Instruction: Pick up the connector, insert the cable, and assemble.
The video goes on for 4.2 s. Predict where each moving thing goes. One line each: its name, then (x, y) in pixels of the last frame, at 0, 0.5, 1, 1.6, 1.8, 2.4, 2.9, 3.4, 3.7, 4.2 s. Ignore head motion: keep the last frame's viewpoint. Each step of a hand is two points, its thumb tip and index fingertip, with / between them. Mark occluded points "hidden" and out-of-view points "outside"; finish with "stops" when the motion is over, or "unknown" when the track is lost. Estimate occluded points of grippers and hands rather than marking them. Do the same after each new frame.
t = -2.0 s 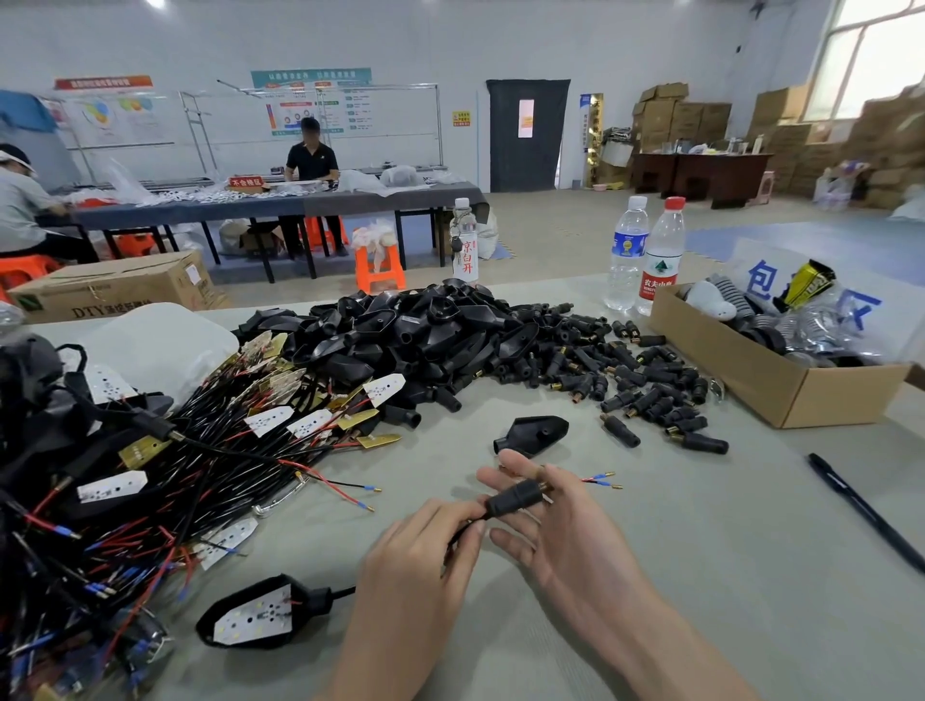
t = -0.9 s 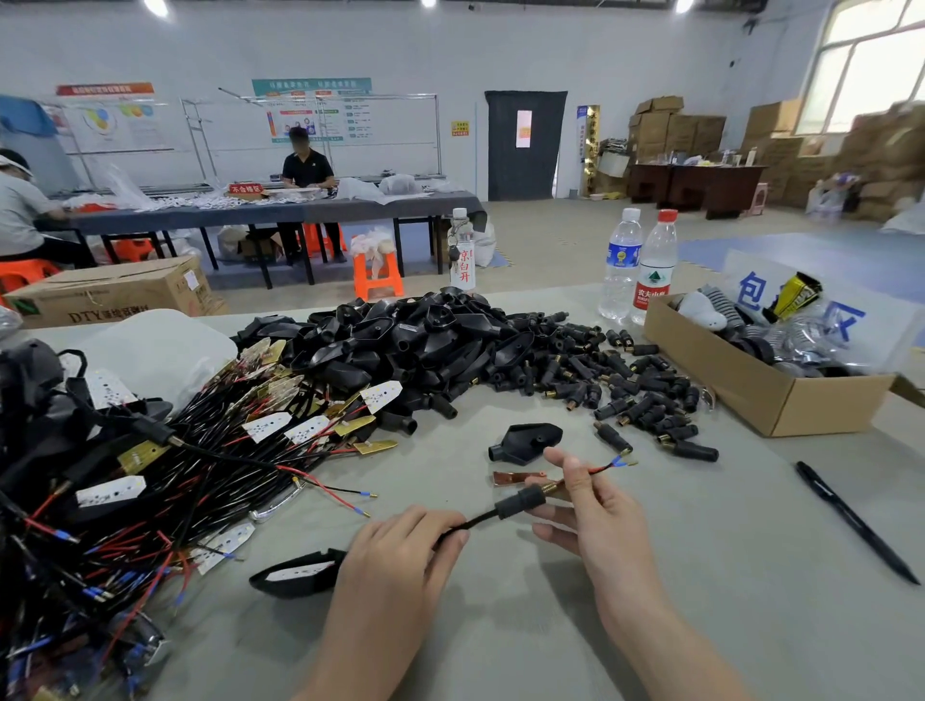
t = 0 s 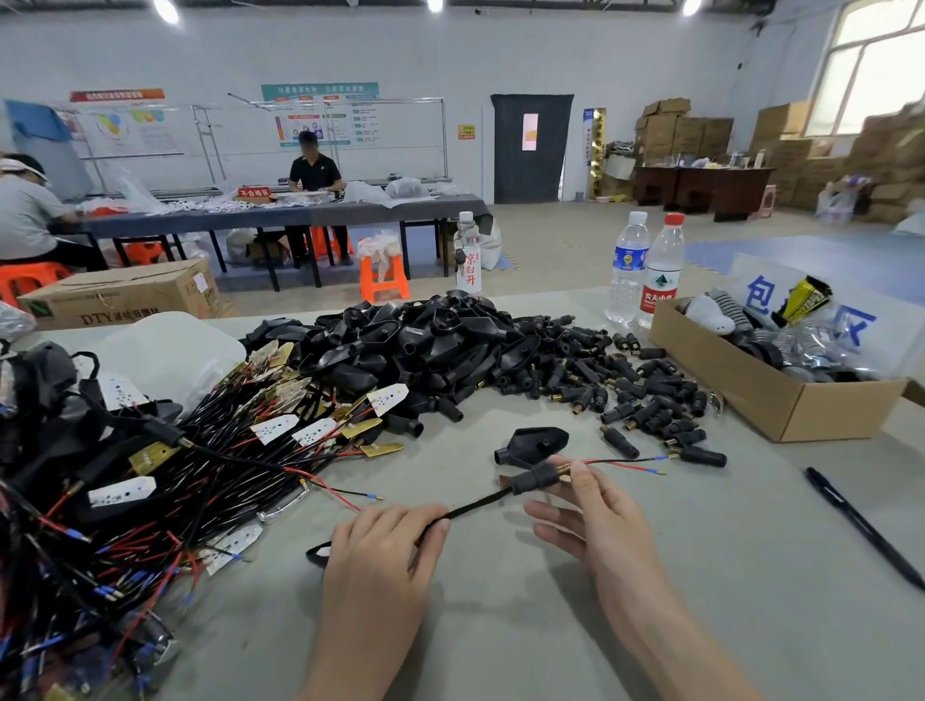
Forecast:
black lamp housing with LED board and cable: (330, 554) (333, 553) (428, 529) (322, 579) (320, 578) (324, 578) (432, 537) stops
black cylindrical connector: (533, 478) (537, 477) (535, 478) (503, 499) (491, 507) (488, 511) (486, 512) (492, 512) (483, 516) (456, 521)
left hand: (443, 524)/(444, 523) (450, 524)/(451, 522) (446, 518)/(446, 517) (459, 526)/(464, 522) (463, 526)/(464, 525) (455, 526)/(454, 530) (447, 526)/(444, 529) (450, 537)/(447, 535) (450, 539)/(445, 540) (450, 537)/(446, 527)
right hand: (573, 462)/(544, 462) (543, 467)/(531, 463) (542, 472)/(528, 478) (506, 498)/(496, 490) (495, 508)/(486, 493) (492, 513)/(484, 495) (490, 517)/(485, 499) (516, 491)/(499, 482) (528, 485)/(508, 486) (569, 463)/(550, 472)

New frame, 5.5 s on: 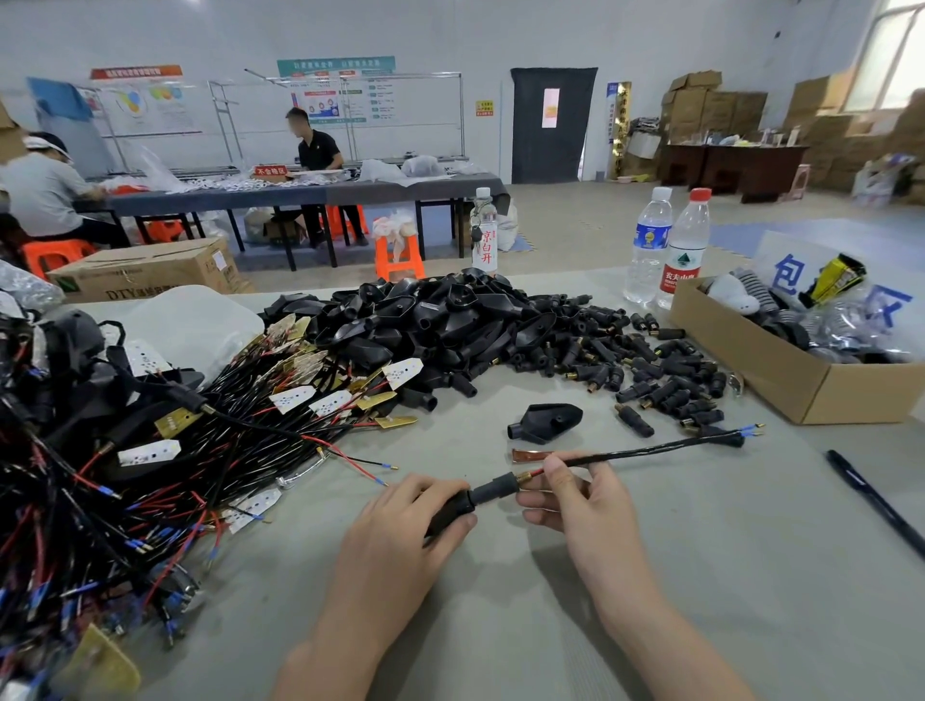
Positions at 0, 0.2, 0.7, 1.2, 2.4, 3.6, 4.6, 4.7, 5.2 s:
black lamp housing with LED board and cable: (448, 512) (448, 508) (454, 502) stops
left hand: (475, 516)/(473, 493) (474, 513)/(472, 486) (474, 505)/(472, 480) (460, 516)/(461, 461) (453, 522)/(456, 467) (451, 542)/(460, 476) (461, 534)/(467, 474) (461, 531)/(466, 473) (463, 519)/(464, 463)
right hand: (549, 458)/(541, 462) (542, 455)/(536, 457) (529, 457)/(525, 458) (530, 460)/(521, 458) (526, 457)/(519, 463) (520, 489)/(523, 463) (510, 482)/(498, 465) (514, 480)/(498, 463) (531, 465)/(516, 459)

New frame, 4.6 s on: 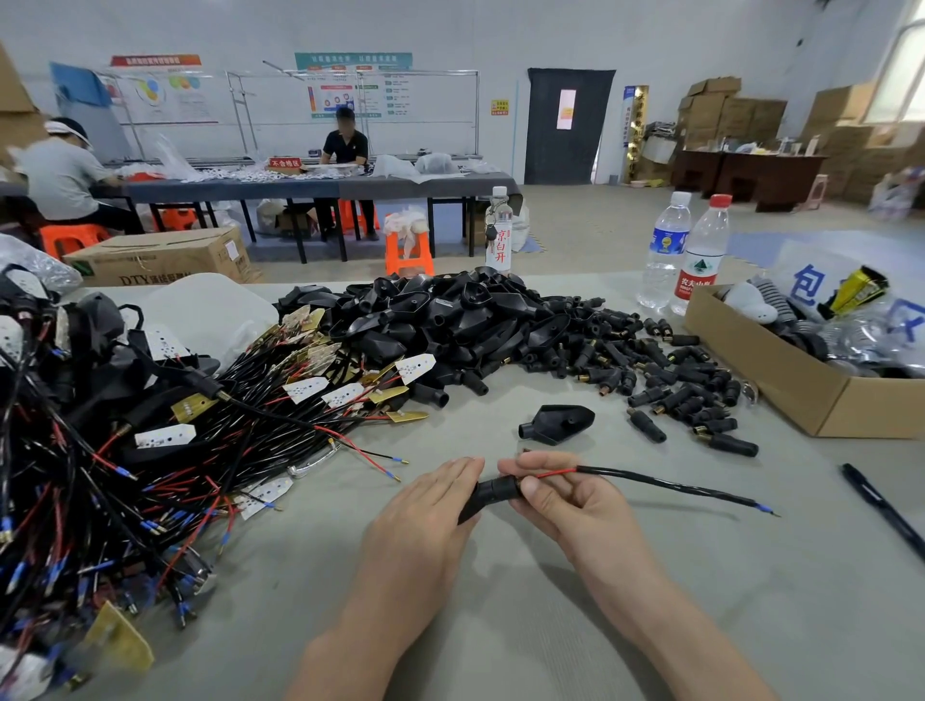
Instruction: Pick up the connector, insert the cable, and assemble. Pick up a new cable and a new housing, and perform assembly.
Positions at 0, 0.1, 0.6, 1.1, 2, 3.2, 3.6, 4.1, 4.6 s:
black lamp housing with LED board and cable: (476, 500) (475, 500) (472, 495) (477, 477) (476, 482) (438, 455) (171, 391) hidden hidden
black cylindrical connector: (504, 487) (504, 487) (503, 484) (529, 469) (532, 469) (505, 452) (263, 419) hidden hidden
left hand: (471, 531)/(479, 472) (471, 528)/(479, 471) (474, 516)/(476, 461) (487, 498)/(474, 476) (496, 509)/(471, 453) (469, 460)/(505, 458) (289, 409)/(317, 416) outside (246, 351)/(255, 335)
right hand: (523, 481)/(512, 464) (528, 479)/(511, 462) (545, 465)/(529, 459) (576, 457)/(563, 448) (578, 455)/(563, 449) (564, 443)/(543, 442) (321, 463)/(293, 451) (118, 403)/(11, 329) (378, 405)/(340, 381)

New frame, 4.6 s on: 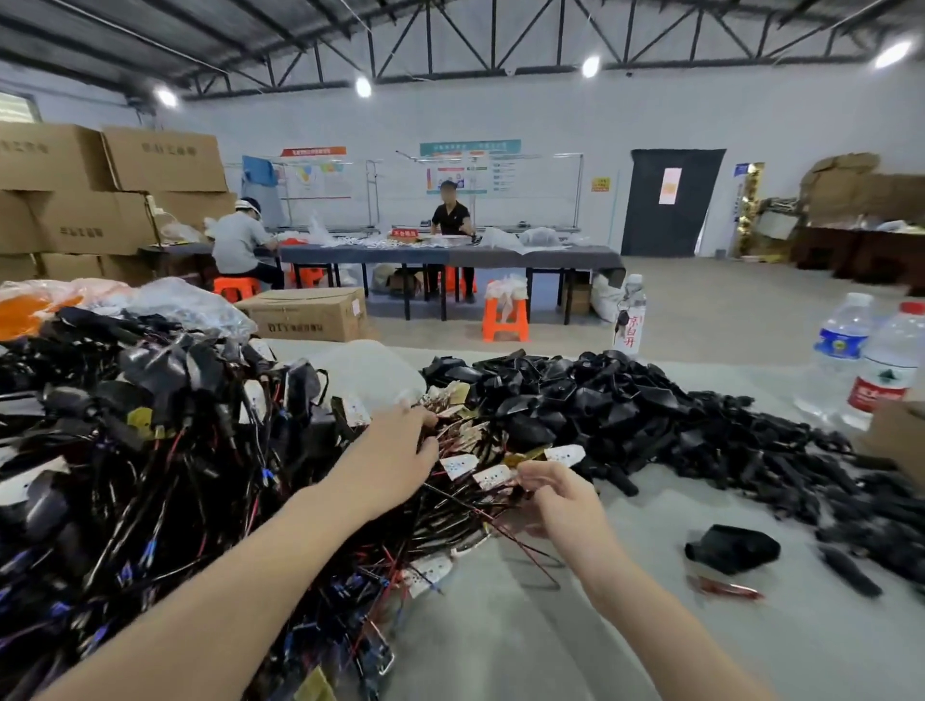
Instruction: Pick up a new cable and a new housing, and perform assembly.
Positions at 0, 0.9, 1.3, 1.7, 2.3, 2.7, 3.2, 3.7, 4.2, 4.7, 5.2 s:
cable with white LED board: (457, 465) (464, 460) (504, 472) (519, 300) (471, 505) (490, 543) (461, 561) (460, 561) (470, 574) (469, 574) (512, 558)
black plastic lamp housing: (734, 548) (734, 548) (734, 548) (727, 549) (796, 595) (812, 618) (790, 614) (798, 604) (806, 610) (789, 610) (755, 614)
left hand: (436, 432)/(438, 415) (513, 487)/(502, 477) (510, 494)/(507, 489) (498, 342)/(506, 336) (516, 489)/(530, 504) (532, 539)/(541, 562) (509, 543)/(519, 549) (510, 543)/(519, 545) (518, 547)/(529, 567) (519, 548)/(532, 567) (574, 557)/(578, 565)
right hand: (550, 501)/(517, 472) (635, 498)/(604, 478) (726, 514)/(685, 486) (749, 549)/(731, 526) (780, 589)/(752, 571) (792, 636)/(780, 572) (783, 650)/(754, 580) (777, 626)/(756, 584) (778, 631)/(754, 593) (750, 632)/(748, 597) (721, 654)/(704, 605)

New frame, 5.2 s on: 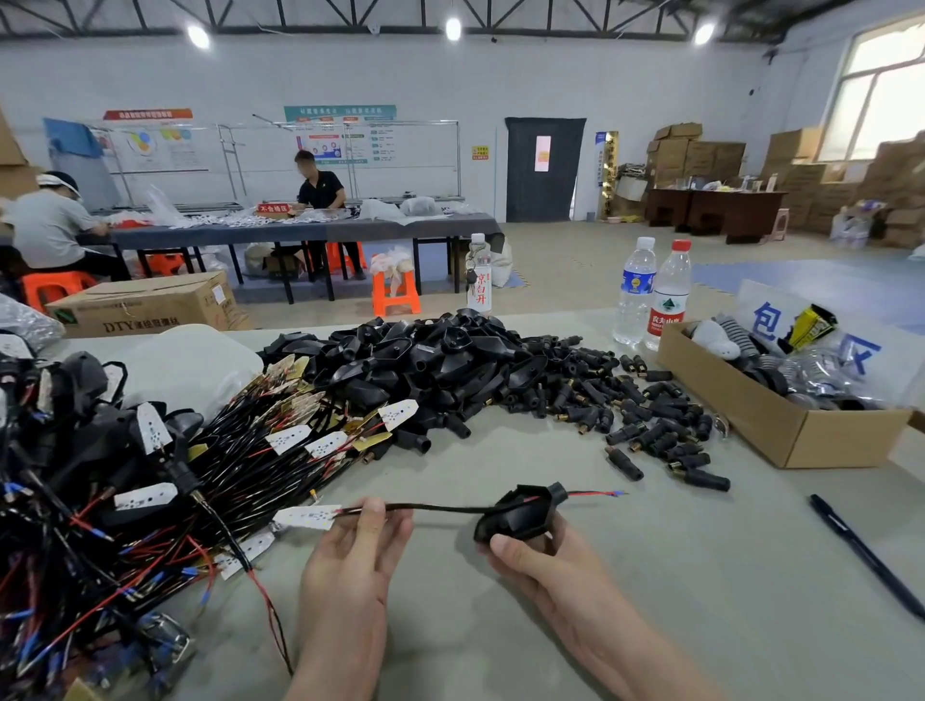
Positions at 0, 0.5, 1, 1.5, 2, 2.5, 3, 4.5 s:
cable with white LED board: (308, 516) (393, 522) (434, 522) (437, 517) (459, 532) (449, 530) (461, 527) (358, 534)
black plastic lamp housing: (519, 513) (477, 521) (502, 504) (500, 513) (479, 529) (467, 527) (466, 524) (371, 540)
left hand: (374, 502)/(380, 509) (462, 531)/(461, 514) (474, 531)/(460, 508) (416, 519)/(421, 503) (435, 524)/(437, 526) (429, 518)/(432, 526) (441, 519)/(432, 497) (370, 530)/(364, 503)
right hand: (488, 553)/(493, 517) (522, 494)/(462, 522) (558, 491)/(512, 506) (553, 486)/(508, 506) (522, 492)/(479, 503) (510, 496)/(468, 498) (515, 499)/(469, 501) (530, 494)/(509, 500)

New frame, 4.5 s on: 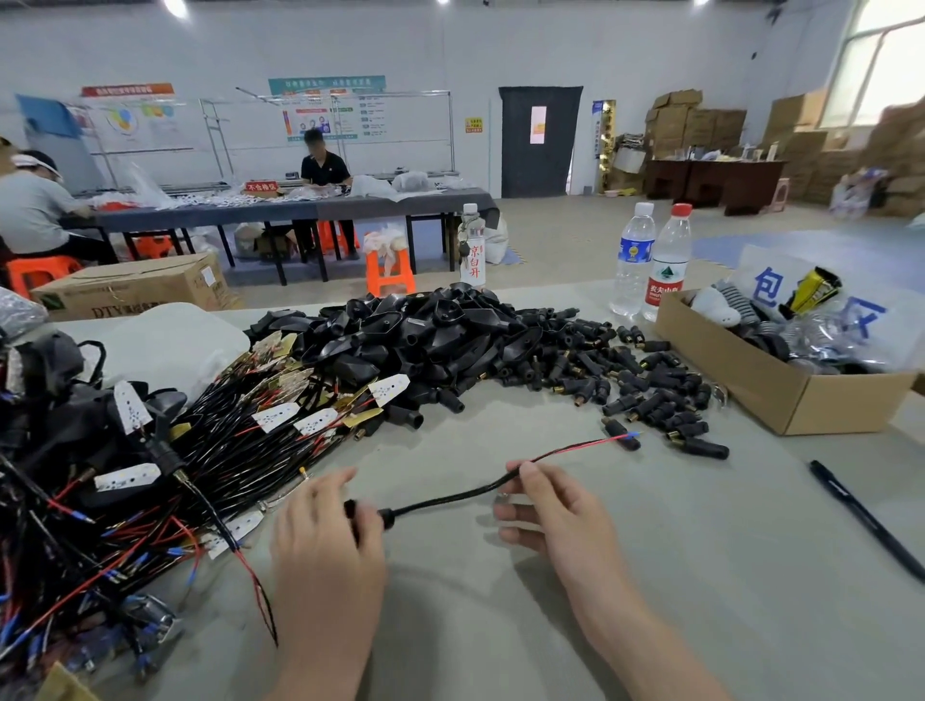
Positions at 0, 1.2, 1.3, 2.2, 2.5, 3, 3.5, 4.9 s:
cable with white LED board: (347, 510) (243, 547) (239, 547) (246, 545) (251, 548) (245, 547) (236, 542) (231, 540)
black plastic lamp housing: (361, 516) (262, 557) (257, 557) (266, 551) (262, 553) (256, 555) (249, 553) (243, 554)
black cylindrical connector: (622, 434) (609, 432) (604, 430) (546, 466) (529, 475) (478, 506) (472, 512) (473, 515)
left hand: (360, 506)/(353, 479) (451, 507)/(451, 514) (446, 511)/(444, 517) (446, 510)/(443, 521) (460, 519)/(456, 527) (478, 531)/(486, 512) (476, 522)/(480, 507) (457, 509)/(462, 508)
right hand: (524, 466)/(503, 473) (625, 434)/(619, 411) (616, 436)/(615, 420) (543, 466)/(535, 466) (519, 482)/(507, 476) (501, 482)/(478, 479) (489, 491)/(466, 487) (475, 495)/(453, 488)

